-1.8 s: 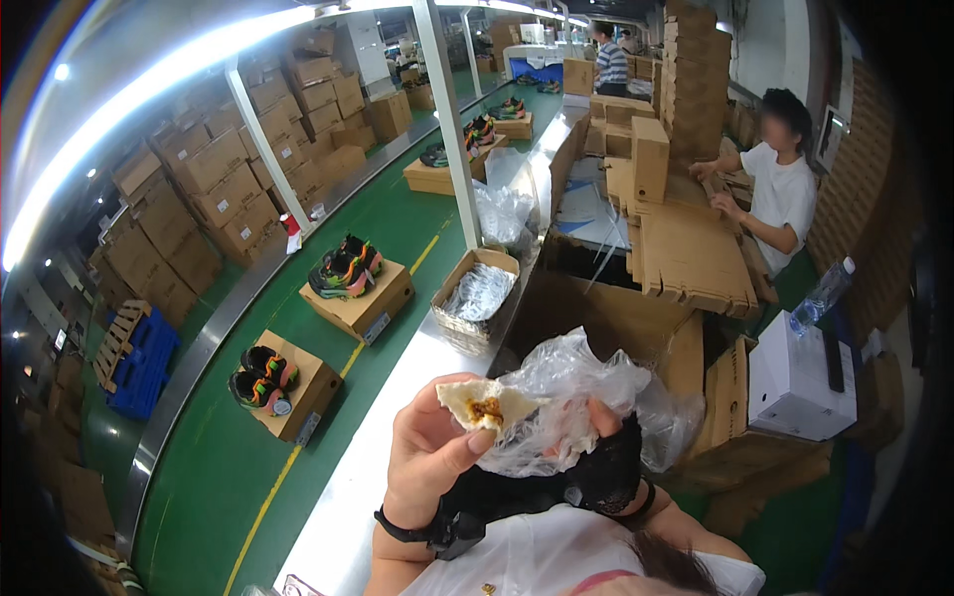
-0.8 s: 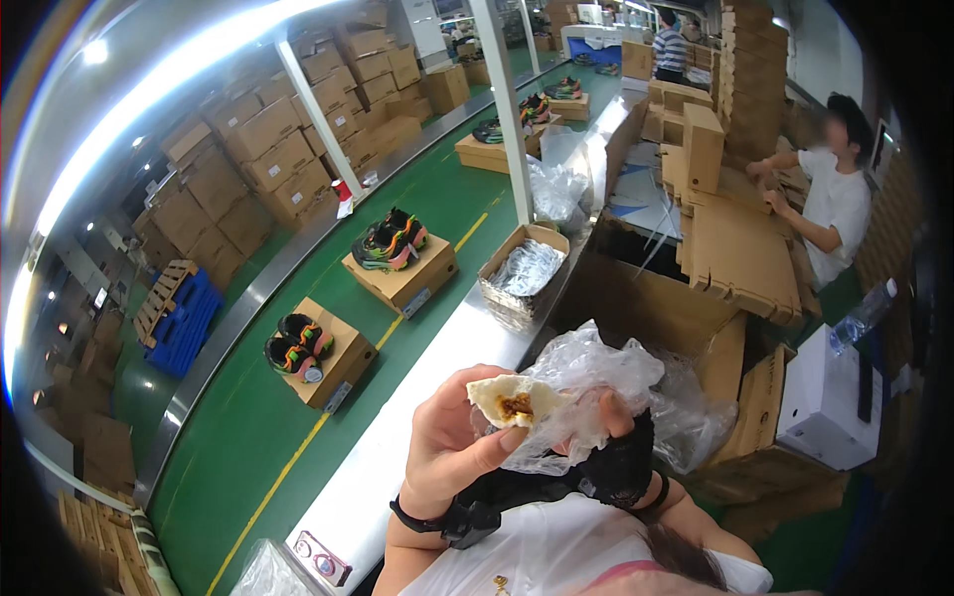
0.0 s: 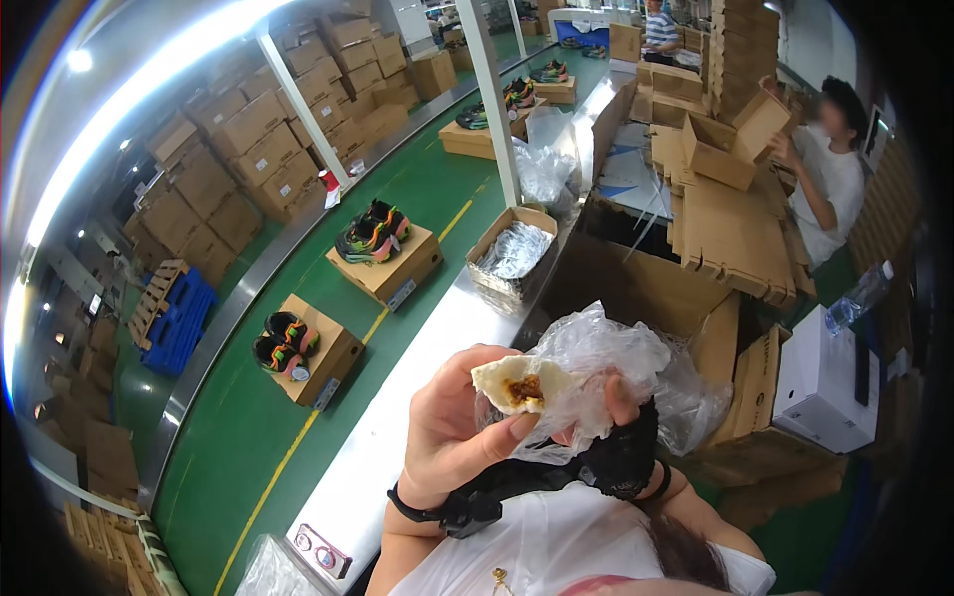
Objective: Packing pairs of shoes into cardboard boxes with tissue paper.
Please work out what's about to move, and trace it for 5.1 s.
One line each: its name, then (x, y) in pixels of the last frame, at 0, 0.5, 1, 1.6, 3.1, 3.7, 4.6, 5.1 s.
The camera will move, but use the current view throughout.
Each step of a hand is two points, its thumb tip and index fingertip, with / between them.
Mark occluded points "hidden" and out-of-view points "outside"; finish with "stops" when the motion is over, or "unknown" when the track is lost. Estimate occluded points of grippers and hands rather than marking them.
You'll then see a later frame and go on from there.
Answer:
bitten steamed bun: (519, 386) (527, 379) (561, 392) (585, 466) hidden hidden hidden hidden
small clear plastic bag: (596, 370) (597, 363) (610, 363) (663, 413) (550, 303) (688, 322) (690, 350) hidden
left hand: (536, 428)/(517, 358) (542, 418)/(523, 353) (561, 441)/(546, 358) (537, 519)/(593, 451) (536, 299)/(543, 286) (588, 303)/(584, 297) (553, 331)/(540, 335) (479, 352)/(488, 354)
right hand: (625, 378)/(566, 378) (627, 366)/(568, 371) (641, 371)/(593, 372) (660, 413)/(619, 412) (552, 341)/(555, 300) (687, 331)/(689, 329) (705, 333)/(700, 339) (480, 347)/(468, 323)

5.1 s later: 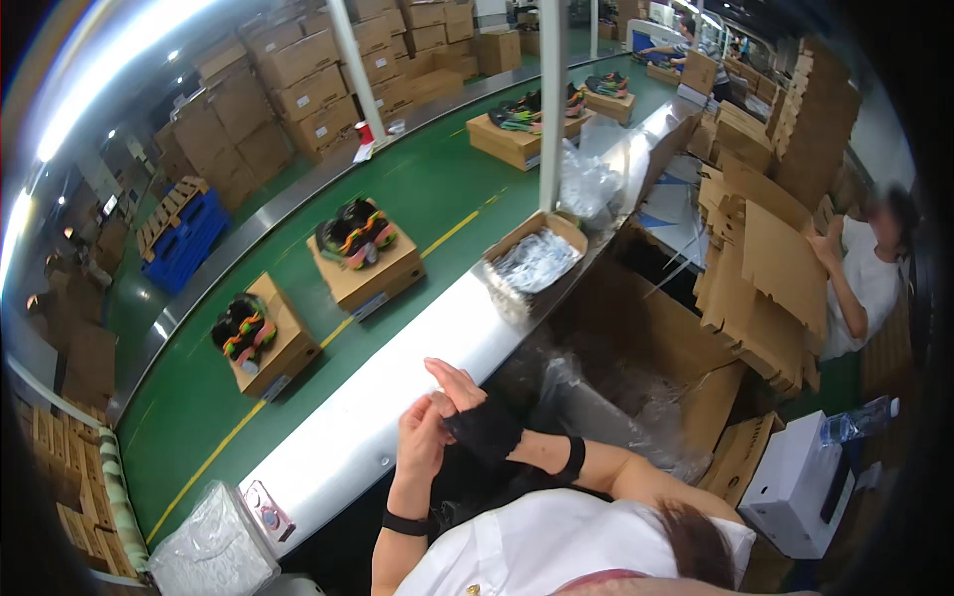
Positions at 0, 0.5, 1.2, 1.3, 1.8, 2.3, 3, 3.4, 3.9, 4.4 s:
crumpled white napkin: hidden (319, 368) (277, 359) (272, 365) (241, 440) (151, 451) (231, 441) (257, 401) (300, 341) (353, 277)
black, green and orange sneaker: (236, 341) (236, 341) (236, 341) (236, 341) (236, 341) (236, 341) (219, 352) (260, 422) (377, 433) (400, 408)
black, green and orange sneaker: (253, 319) (253, 319) (253, 319) (253, 319) (253, 319) (253, 319) (234, 326) (262, 385) (378, 389) (378, 367)
brown 361° kids shoebox: (271, 341) (271, 341) (271, 341) (271, 341) (271, 341) (271, 341) (271, 341) (259, 355) (321, 307) (386, 253)
left hand: (444, 397)/(454, 400) (295, 379)/(311, 369) (253, 347)/(269, 341) (248, 357)/(270, 347) (232, 435)/(266, 410) (151, 457)/(152, 442) (216, 433)/(226, 435) (238, 398)/(247, 401) (298, 335)/(293, 331) (371, 263)/(365, 270)
right hand: (444, 395)/(437, 364) (329, 368)/(324, 354) (340, 336)/(326, 321) (342, 346)/(332, 335) (362, 360)/(353, 351) (298, 394)/(293, 387) (236, 382)/(237, 352) (300, 431)/(300, 414) (432, 428)/(426, 420) (421, 301)/(410, 266)

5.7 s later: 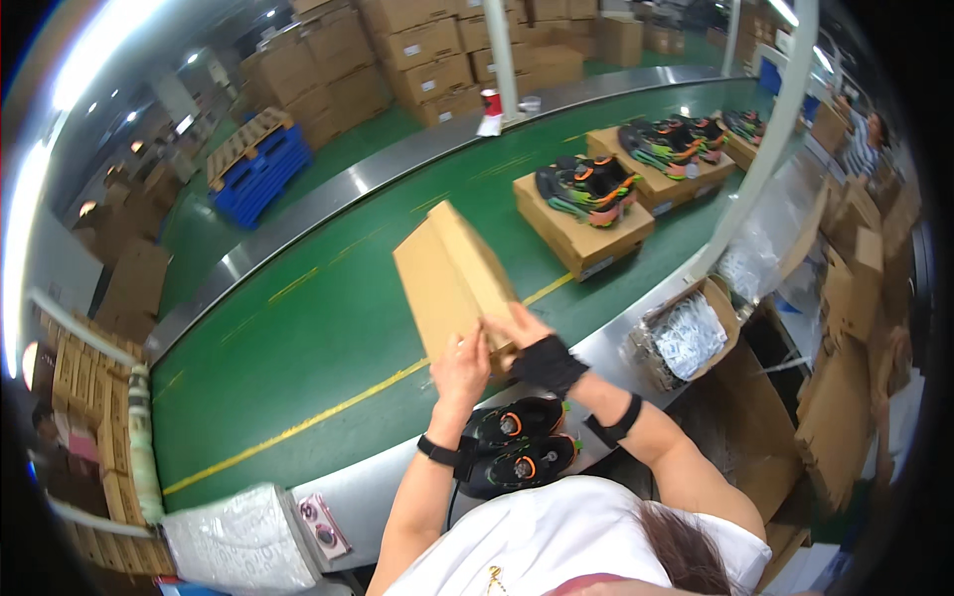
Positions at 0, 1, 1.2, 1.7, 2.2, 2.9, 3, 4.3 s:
crumpled white napkin: hidden (468, 453) (506, 469) (782, 499) hidden hidden hidden hidden
brown 361° kids shoebox: (455, 291) (415, 346) (415, 346) (415, 346) (415, 346) (415, 346) (415, 346) (409, 359)
left hand: (482, 341)/(477, 325) (437, 412)/(489, 422) (492, 432)/(531, 444) (503, 464)/(511, 473) (512, 469)/(515, 470) (329, 537)/(339, 533) (315, 537)/(323, 534) (241, 575)/(240, 575)
right hand: (511, 347)/(501, 304) (477, 456)/(473, 424) (514, 466)/(514, 444) (770, 500)/(766, 498) (662, 483)/(649, 480) outside outside/(367, 585) (415, 439)/(409, 430)

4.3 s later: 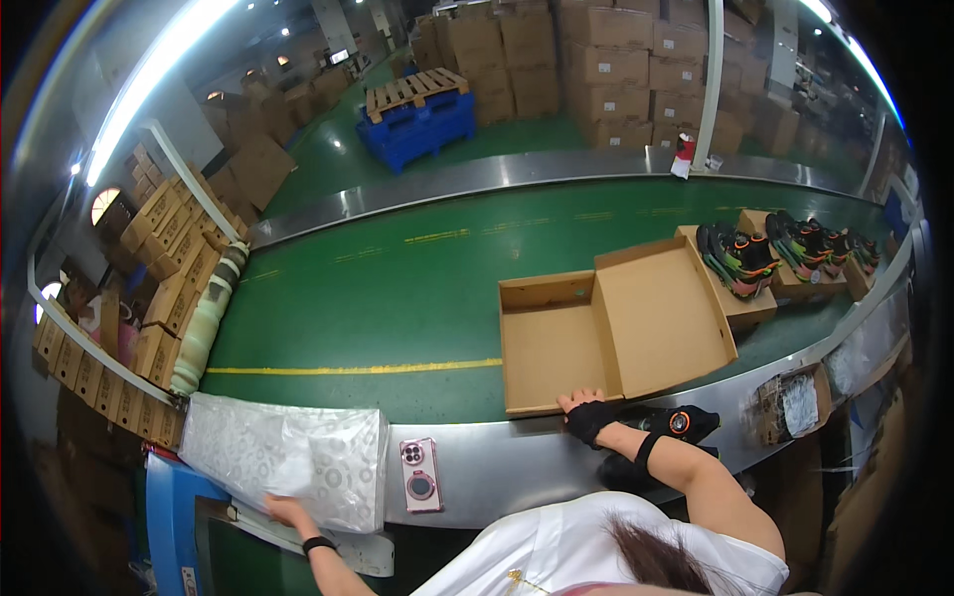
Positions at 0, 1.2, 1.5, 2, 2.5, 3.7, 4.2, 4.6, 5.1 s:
black, green and orange sneaker: (634, 471) (634, 471) (634, 471) (640, 466) (541, 305) (492, 391) (492, 391) (492, 391) hidden
black, green and orange sneaker: (668, 425) (668, 425) (668, 425) (668, 425) (668, 425) (668, 425) (631, 431) (591, 369) (476, 322)
brown 361° kids shoebox: (574, 340) (555, 390) stops
patterned white tissue paper sheet: (283, 454) (626, 307) (619, 318) (615, 300) (559, 303) (560, 316) (551, 310) stops
left hand: (268, 504)/(265, 503) (439, 385)/(417, 393) (453, 370)/(453, 367) (468, 378)/(469, 375) (418, 380)/(414, 373) (529, 373)/(516, 355) (578, 442)/(567, 397) (550, 417)/(543, 381) (481, 324)/(492, 326)
right hand: (559, 417)/(555, 407) (773, 307)/(768, 323) (756, 378)/(765, 375) (672, 487)/(674, 470) (574, 305)/(568, 308) (682, 372)/(703, 354) (643, 444)/(671, 401) (537, 390)/(510, 361) (563, 455)/(559, 421)

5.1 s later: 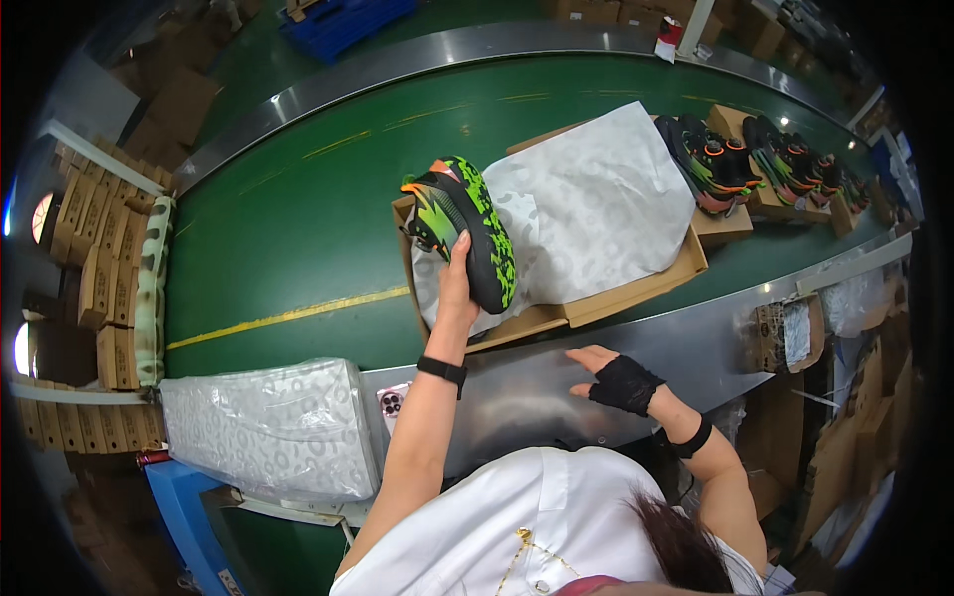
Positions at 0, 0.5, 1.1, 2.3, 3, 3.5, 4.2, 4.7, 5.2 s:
black, green and orange sneaker: (464, 231) (495, 239) hidden hidden hidden hidden hidden hidden hidden
brown 361° kids shoebox: (522, 283) (508, 268) (470, 260) hidden hidden hidden hidden hidden hidden
brown 361° kids shoebox: (718, 218) (718, 218) (718, 218) (718, 218) (718, 218) (680, 182) (685, 205) (653, 218) (643, 221)
pair of black, green and orange sneakers: (710, 162) (710, 162) (710, 162) (694, 156) (699, 253) (622, 373) stops
left hand: (471, 236)/(483, 234) (464, 252)/(479, 257) (425, 294)/(435, 296) (313, 502)/(323, 485) (597, 286)/(585, 271) (636, 328)/(618, 328) (651, 287)/(635, 249) outside/(752, 595) outside/(712, 587)
right hand: (578, 391)/(571, 350) (574, 311)/(587, 295) (551, 316)/(523, 295) (701, 200)/(714, 177) (722, 308)/(717, 285) (643, 259)/(638, 236) (673, 298)/(697, 256) (669, 303)/(697, 263) (661, 300)/(687, 263)

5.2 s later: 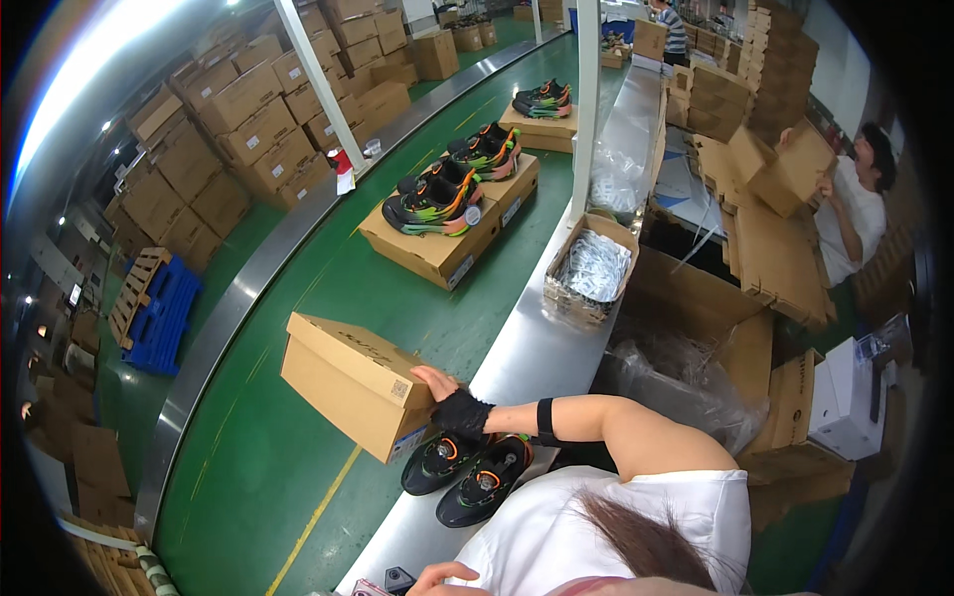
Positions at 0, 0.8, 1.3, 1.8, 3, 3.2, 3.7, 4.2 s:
brown 361° kids shoebox: (359, 384) (349, 389) (341, 385) (348, 414) (355, 426) stops
small white desiccant packet: hidden hidden hidden hidden (506, 288) (402, 378) (368, 497) (368, 497)
left hand: outside outside (381, 455)/(367, 445) (348, 478)/(327, 468) outside outside outside outside
right hand: (437, 407)/(418, 371) (431, 410)/(408, 377) (418, 414)/(404, 381) (462, 352)/(454, 338) (511, 287)/(514, 285) (408, 378)/(404, 361) (411, 499)/(397, 485) (410, 497)/(398, 487)

